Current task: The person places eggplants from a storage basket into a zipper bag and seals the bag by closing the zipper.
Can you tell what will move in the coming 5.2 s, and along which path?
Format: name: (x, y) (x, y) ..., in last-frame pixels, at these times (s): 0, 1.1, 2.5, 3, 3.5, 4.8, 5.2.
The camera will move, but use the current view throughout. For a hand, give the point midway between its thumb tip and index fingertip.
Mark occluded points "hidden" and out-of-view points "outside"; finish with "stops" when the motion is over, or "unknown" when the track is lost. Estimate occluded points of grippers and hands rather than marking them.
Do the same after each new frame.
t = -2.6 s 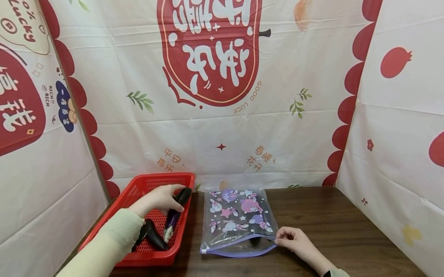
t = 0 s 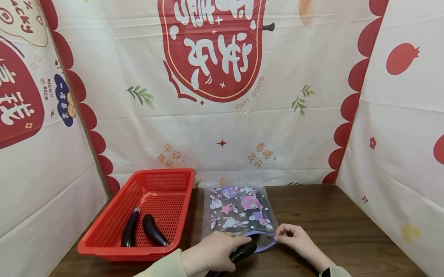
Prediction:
long purple eggplant with pale stem: (232, 258) (242, 260) (242, 246) (245, 243) (245, 242) (241, 244) (240, 240)
left hand: (251, 254) (255, 259) (251, 253) (251, 248) (251, 245) (252, 259) (254, 259)

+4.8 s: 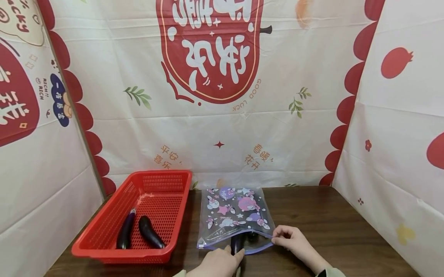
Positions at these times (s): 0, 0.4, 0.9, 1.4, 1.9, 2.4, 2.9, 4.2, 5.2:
long purple eggplant with pale stem: (237, 246) (237, 242) (237, 236) (239, 231) (241, 228) (242, 226) (243, 225) hidden hidden
left hand: (249, 260) (251, 260) (251, 251) (251, 240) (251, 238) (253, 242) (255, 229) (261, 252) (238, 255)

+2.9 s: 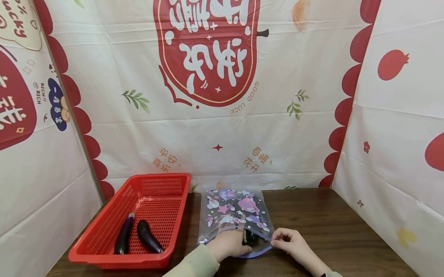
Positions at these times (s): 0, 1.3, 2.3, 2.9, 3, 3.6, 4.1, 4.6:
left hand: (254, 232) (260, 255) (237, 259) (238, 255) (236, 255) (247, 258) (244, 252) (248, 268)

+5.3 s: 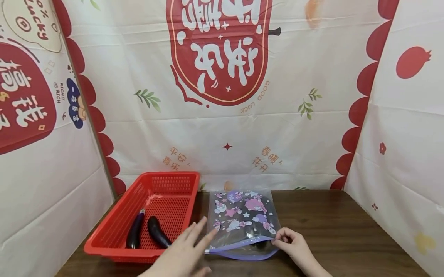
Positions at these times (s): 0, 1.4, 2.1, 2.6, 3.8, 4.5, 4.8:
left hand: (224, 248) (167, 213) (165, 228) (167, 225) (172, 217) stops

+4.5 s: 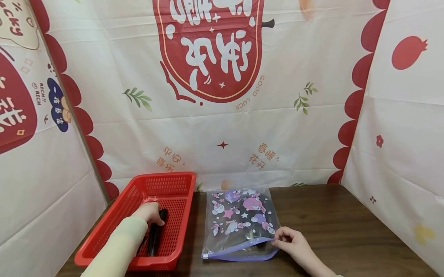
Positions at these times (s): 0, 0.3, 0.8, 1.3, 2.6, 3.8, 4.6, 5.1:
dark curved eggplant: (155, 231) (156, 231) (156, 231) (155, 227) (154, 225) (152, 218) stops
left hand: (169, 217) (168, 219) (167, 225) (168, 220) (168, 219) (165, 211) (165, 208) (163, 208)

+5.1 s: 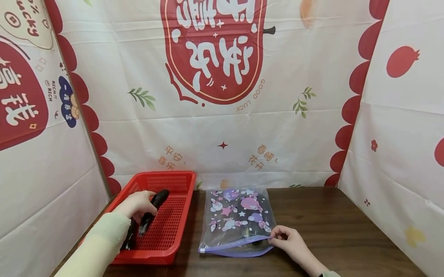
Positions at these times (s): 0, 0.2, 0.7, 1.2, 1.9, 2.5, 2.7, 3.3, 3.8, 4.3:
dark curved eggplant: (151, 210) (151, 210) (153, 207) (154, 206) (154, 206) (152, 206) (153, 205) (156, 205) (161, 206) (165, 208)
left hand: (163, 204) (163, 204) (165, 200) (166, 198) (166, 198) (165, 197) (166, 197) (170, 197) (173, 199) (179, 200)

